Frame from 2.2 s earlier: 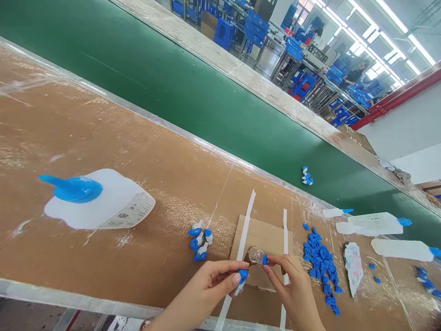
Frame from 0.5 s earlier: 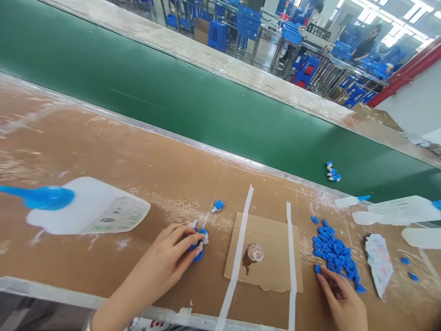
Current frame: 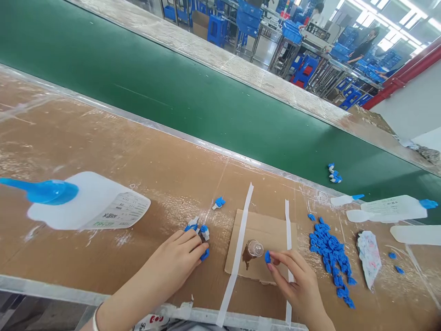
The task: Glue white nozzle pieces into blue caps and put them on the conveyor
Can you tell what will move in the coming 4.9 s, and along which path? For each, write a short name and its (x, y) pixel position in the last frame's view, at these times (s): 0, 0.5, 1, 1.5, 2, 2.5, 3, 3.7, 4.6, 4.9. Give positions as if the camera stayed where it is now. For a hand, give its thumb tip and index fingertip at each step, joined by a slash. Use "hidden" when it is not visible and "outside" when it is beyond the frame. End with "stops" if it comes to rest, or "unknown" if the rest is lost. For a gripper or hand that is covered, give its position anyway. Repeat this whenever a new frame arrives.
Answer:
blue piece with white nozzle: (204, 254) (222, 273) (254, 267) (241, 248) (222, 198) (219, 194) stops
blue piece with white nozzle: (192, 240) (192, 240) (192, 240) (192, 240) (192, 240) (192, 240) (196, 245) (198, 250) (241, 261) (249, 262)
small blue cap: (267, 257) (266, 257) (262, 268) hidden hidden hidden hidden hidden hidden hidden
small blue cap: hidden hidden hidden hidden (333, 296) (327, 295) (320, 294) (319, 289) (272, 264) (273, 266)
left hand: (194, 254)/(205, 253) (218, 276)/(232, 269) (252, 259)/(267, 251) (247, 250)/(252, 247) (233, 208)/(235, 202) (186, 240)/(193, 235) (186, 245)/(196, 243) (197, 250)/(202, 251) (240, 254)/(255, 253) (250, 253)/(263, 258)
right hand: (273, 263)/(268, 258) (268, 261)/(264, 257) (262, 275)/(259, 267) (290, 283)/(287, 266) (339, 299)/(331, 292) unknown

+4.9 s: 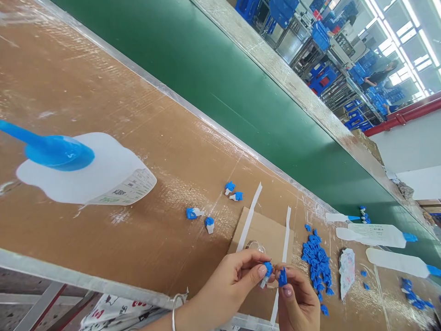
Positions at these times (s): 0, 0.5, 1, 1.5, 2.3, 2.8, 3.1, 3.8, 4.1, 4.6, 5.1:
blue piece with white nozzle: (267, 272) (249, 259) (239, 255) (264, 276) (239, 199) (243, 189) stops
blue piece with white nozzle: (209, 223) (209, 223) (209, 223) (209, 223) (209, 223) (209, 223) (215, 216) (224, 230) (231, 236) (234, 241) (268, 274)
small blue cap: (283, 277) (273, 263) (266, 256) (274, 276) hidden hidden hidden hidden hidden hidden hidden
small blue cap: hidden hidden hidden hidden (325, 312) (305, 301) (304, 299) (301, 295) (300, 295) (264, 255) (278, 277)
left hand: (274, 266)/(275, 268) (255, 254)/(257, 254) (246, 250)/(248, 249) (272, 271)/(276, 271) (242, 213)/(242, 212) (204, 226)/(206, 216) (213, 224)/(214, 215) (226, 231)/(232, 225) (232, 236)/(241, 229) (239, 245)/(244, 238) (273, 274)/(275, 263)
right hand: (282, 285)/(279, 275) (272, 269)/(273, 265) (265, 263)/(265, 261) (270, 283)/(271, 275) (328, 316)/(323, 308) (314, 310)/(308, 300) unknown

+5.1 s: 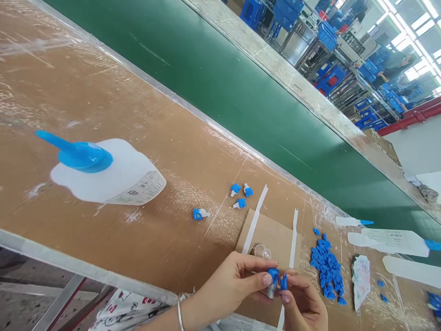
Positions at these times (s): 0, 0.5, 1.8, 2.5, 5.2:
blue piece with white nozzle: (273, 279) (263, 278) (242, 196) (242, 196) hidden
blue piece with white nozzle: (200, 214) (200, 214) (200, 217) (221, 223) hidden
small blue cap: (283, 282) (270, 278) hidden hidden hidden
small blue cap: (310, 291) (310, 291) hidden (273, 259) hidden
left hand: (277, 277)/(280, 267) (283, 286)/(282, 277) (205, 217)/(207, 212) (215, 228)/(220, 224) (301, 236)/(312, 217)
right hand: (278, 291)/(281, 282) (265, 295)/(268, 284) unknown

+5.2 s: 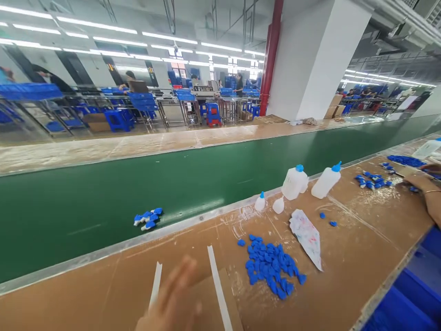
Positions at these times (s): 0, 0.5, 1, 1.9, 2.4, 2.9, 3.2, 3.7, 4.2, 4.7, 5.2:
left hand: (182, 281)/(181, 249) (252, 288)/(260, 279) (254, 299)/(264, 287) (258, 292)/(260, 299) (267, 282)/(264, 275) (268, 282)/(263, 281) (268, 281)/(265, 279) (270, 287)/(268, 282) (278, 283)/(274, 278) (277, 278)/(273, 267) (275, 269)/(272, 262)

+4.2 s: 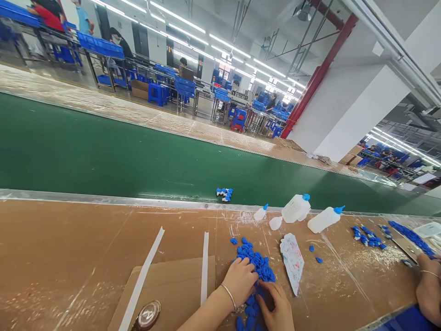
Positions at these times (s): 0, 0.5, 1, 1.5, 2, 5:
bunch of blue and white pieces: hidden hidden outside outside outside (108, 182)
left hand: (257, 290)/(254, 285) (257, 285)/(255, 275) (257, 277)/(256, 270) (253, 272)/(249, 269) (234, 270)/(241, 264) (121, 183)/(116, 181)
right hand: (259, 292)/(255, 286) (260, 300)/(257, 294) (262, 294)/(256, 293) (260, 274)/(258, 272) (259, 277)/(258, 289) unknown

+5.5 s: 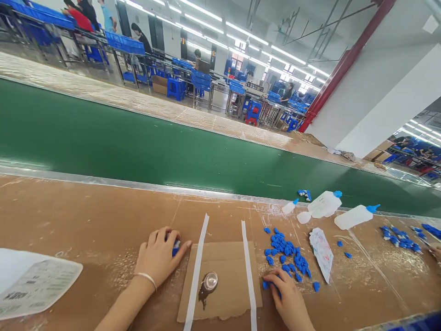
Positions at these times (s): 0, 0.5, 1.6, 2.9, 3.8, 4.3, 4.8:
bunch of blue and white pieces: (175, 247) (169, 274) (151, 272) stops
blue piece with white nozzle: hidden hidden (170, 290) (194, 269) (176, 233) stops
small blue cap: (265, 285) (265, 284) (207, 274) hidden hidden hidden hidden
blue piece with white nozzle: hidden hidden hidden hidden (145, 288) (158, 300) (157, 304)
left hand: (182, 242)/(179, 240) (170, 275)/(180, 260) (167, 299)/(174, 285) (193, 265)/(204, 267) (140, 287)/(150, 285) (151, 288)/(158, 287) (150, 303)/(155, 305)
right hand: (271, 283)/(261, 281) (265, 287)/(265, 286) (205, 275)/(209, 278) (229, 294)/(227, 279) (259, 291)/(262, 285) (227, 284)/(227, 283) (172, 326)/(166, 324)

